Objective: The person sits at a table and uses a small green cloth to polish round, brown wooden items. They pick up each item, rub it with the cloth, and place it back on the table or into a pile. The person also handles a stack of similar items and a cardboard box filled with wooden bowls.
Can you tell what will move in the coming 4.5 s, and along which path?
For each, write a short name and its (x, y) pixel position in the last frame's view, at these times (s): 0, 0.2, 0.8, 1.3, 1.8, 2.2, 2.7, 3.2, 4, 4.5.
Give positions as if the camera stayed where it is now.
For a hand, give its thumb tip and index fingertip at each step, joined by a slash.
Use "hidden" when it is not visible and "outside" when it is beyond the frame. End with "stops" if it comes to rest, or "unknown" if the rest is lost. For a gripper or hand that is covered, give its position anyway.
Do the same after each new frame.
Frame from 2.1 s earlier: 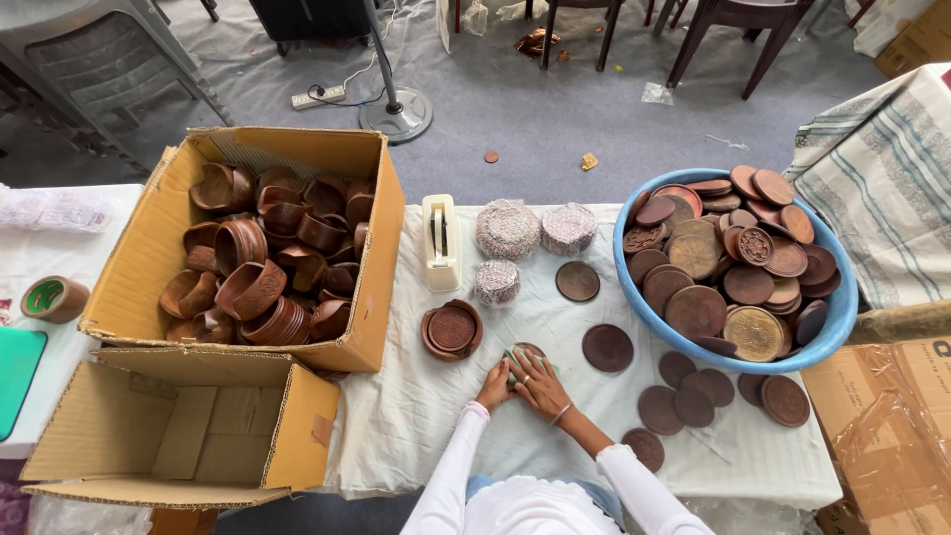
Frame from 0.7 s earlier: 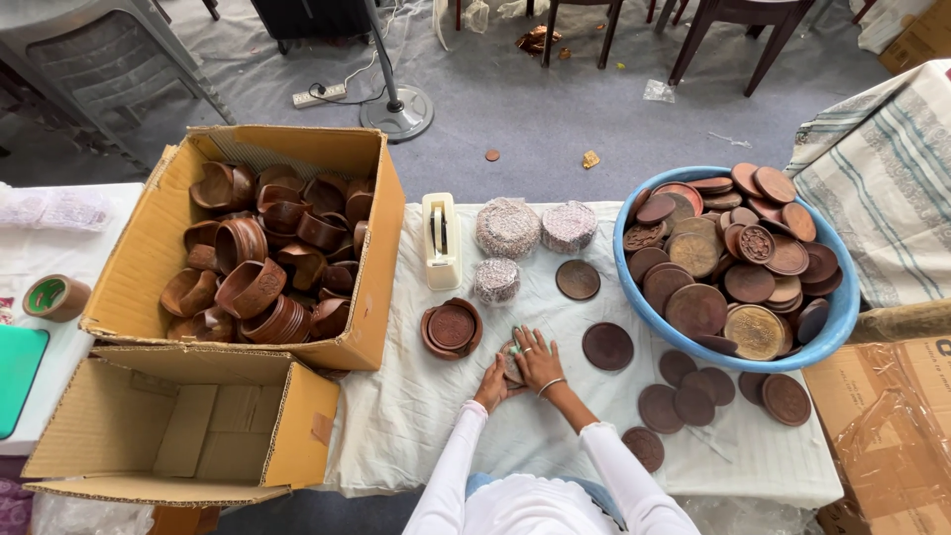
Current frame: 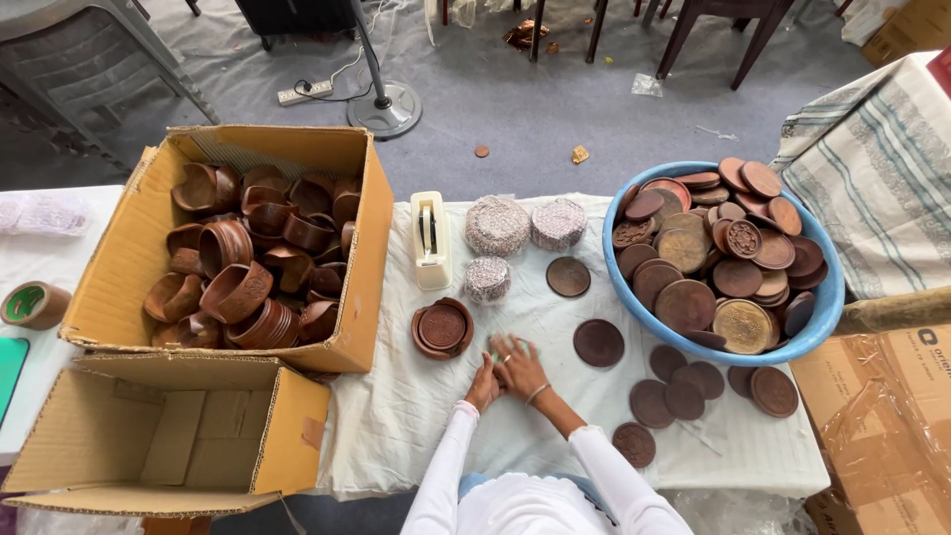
small green cloth: (498, 352) (508, 364) (515, 360) (509, 361) (505, 346) (510, 346) (525, 346) (514, 343) (532, 338) (510, 338)
left hand: (485, 349)/(511, 353) (483, 349)/(507, 348) (483, 348)/(509, 348) (484, 348)/(504, 348) (488, 349)/(512, 348) (501, 352)/(511, 347) (519, 366)/(514, 345) (514, 360)/(505, 352) (515, 362)/(500, 351) (518, 354)/(511, 347)
right hand: (501, 361)/(501, 334) (502, 378)/(493, 350) (506, 380)/(504, 348) (496, 376)/(491, 347) (503, 357)/(505, 330) (506, 361)/(502, 333) (529, 337)/(529, 317) (520, 352)/(505, 331) (530, 340)/(526, 327) (518, 345)/(507, 327)

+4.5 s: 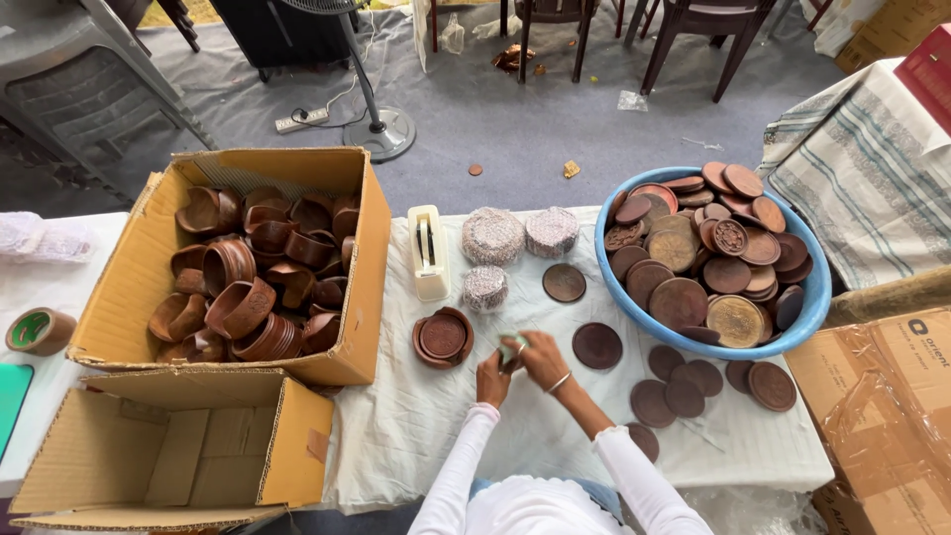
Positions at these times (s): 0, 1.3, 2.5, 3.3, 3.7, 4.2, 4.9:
small green cloth: (510, 348) (510, 348) (514, 349) (511, 350) (539, 351) (517, 353) (505, 350)
right hand: (517, 354)/(505, 337) (516, 357)/(507, 338) (519, 360)/(514, 343) (517, 364)/(503, 347) (538, 350)/(536, 339) (517, 368)/(506, 350) (510, 363)/(496, 349)

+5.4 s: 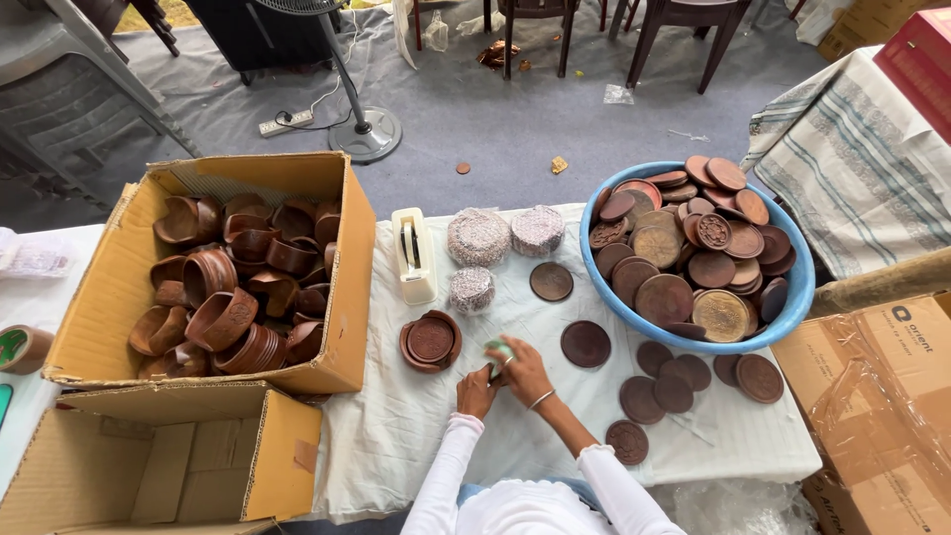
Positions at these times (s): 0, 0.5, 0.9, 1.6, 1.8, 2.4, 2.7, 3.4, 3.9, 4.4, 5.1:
small green cloth: (499, 351) (516, 347) (498, 355) (515, 346) (502, 351) (506, 341) (516, 338) (514, 343) (495, 352) (519, 343) (517, 340)
right hand: (502, 362)/(492, 347) (518, 344)/(509, 339) (500, 365)/(491, 349) (516, 359)/(508, 343) (504, 369)/(494, 352) (508, 357)/(503, 333) (513, 357)/(506, 334) (515, 354)/(506, 335) (504, 371)/(491, 352) (520, 352)/(515, 335) (519, 349)/(514, 335)

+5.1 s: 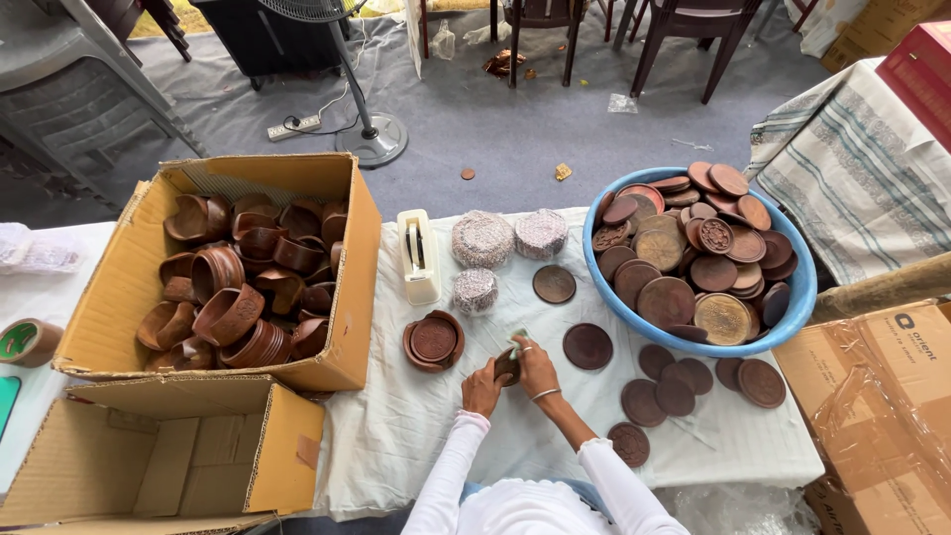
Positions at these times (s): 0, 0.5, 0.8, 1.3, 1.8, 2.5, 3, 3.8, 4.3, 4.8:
small green cloth: (519, 342) (530, 352) (511, 376) (514, 368) (503, 359) (498, 370) (500, 353) (496, 363) (501, 354) (507, 364)
left hand: (508, 373)/(497, 364) (508, 371)/(496, 361) (494, 365)/(499, 364) (483, 362)/(501, 362) (481, 363)/(496, 362) (468, 358)/(492, 360) (467, 357)/(492, 366) (467, 357)/(490, 357) (475, 362)/(488, 360) (466, 360)/(496, 363)
right hand: (520, 350)/(516, 337) (528, 354)/(528, 342) (516, 388)/(505, 366) (491, 373)/(489, 349) (488, 371)/(490, 342) (480, 385)/(478, 354) (483, 369)/(489, 338) (479, 375)/(479, 343) (490, 370)/(497, 340) (497, 394)/(500, 356)

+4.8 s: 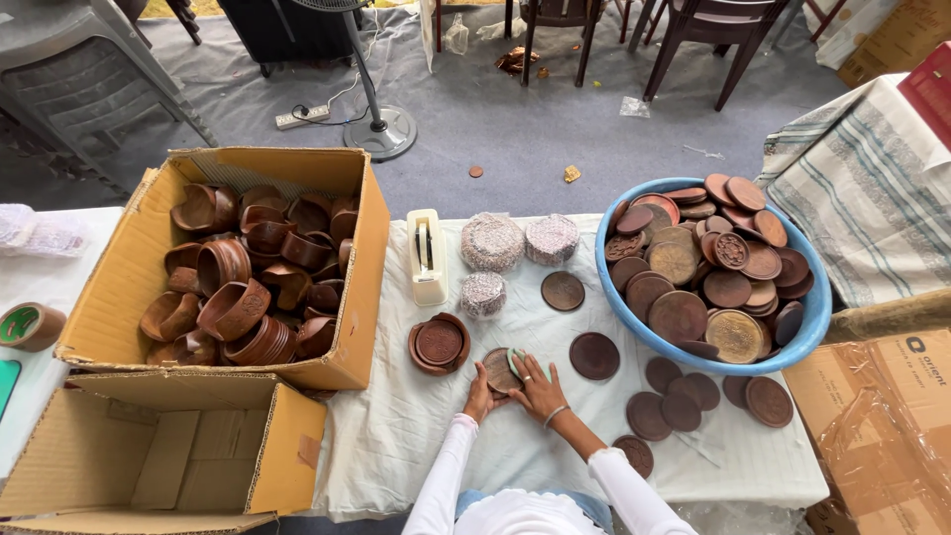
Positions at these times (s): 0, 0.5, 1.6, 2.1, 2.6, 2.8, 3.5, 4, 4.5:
small green cloth: (517, 364) (505, 372) (514, 364) (522, 353) (508, 368) (520, 353) (520, 348) (505, 379) (500, 371)
left hand: (476, 358)/(505, 362) (471, 356)/(500, 357) (500, 366)/(511, 364) (490, 362)/(505, 360) (476, 359)/(502, 356) (482, 358)/(503, 356) (490, 362)/(500, 354) (486, 362)/(500, 357) (472, 357)/(501, 357)
right hand: (506, 393)/(510, 356) (490, 397)/(483, 360) (506, 375)/(510, 350) (507, 377)/(521, 341) (499, 402)/(505, 362) (499, 375)/(515, 341) (500, 373)/(516, 337) (497, 412)/(501, 370) (485, 384)/(490, 352)

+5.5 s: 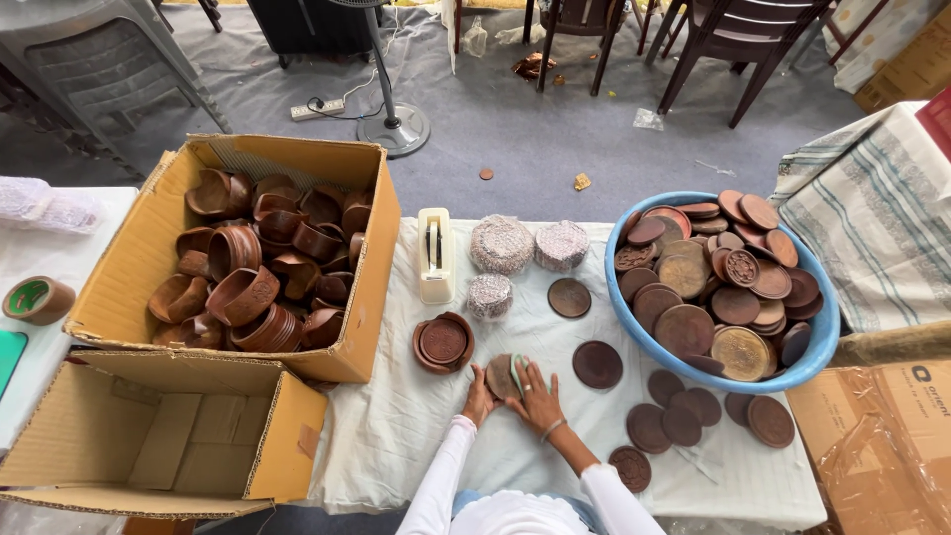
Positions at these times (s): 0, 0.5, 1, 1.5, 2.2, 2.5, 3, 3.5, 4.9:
small green cloth: (519, 373) (502, 385) (509, 358) (515, 381) (519, 386) (520, 387) (522, 380) (589, 356) (498, 373)
brown round wooden coaster: (507, 376) (509, 378) (504, 376) (504, 378) (439, 342) stops
dark maroon round wooden coaster: (597, 364) (597, 364) (597, 364) (597, 364) (597, 364) (597, 364) (597, 364) (590, 360) (509, 379)
left hand: (470, 361)/(501, 359) (473, 361)/(498, 361) (480, 359)/(503, 363) (491, 366)/(498, 361) (446, 353)/(447, 328) (449, 364)/(446, 328) (507, 382)/(496, 343) (515, 394)/(511, 361) (480, 370)/(501, 369)
right hand: (502, 400)/(514, 361) (489, 414)/(491, 373) (492, 379)/(507, 344) (501, 408)/(511, 370) (509, 404)/(519, 369) (510, 404)/(520, 370) (523, 392)/(519, 368) (562, 362)/(596, 339) (492, 394)/(490, 364)

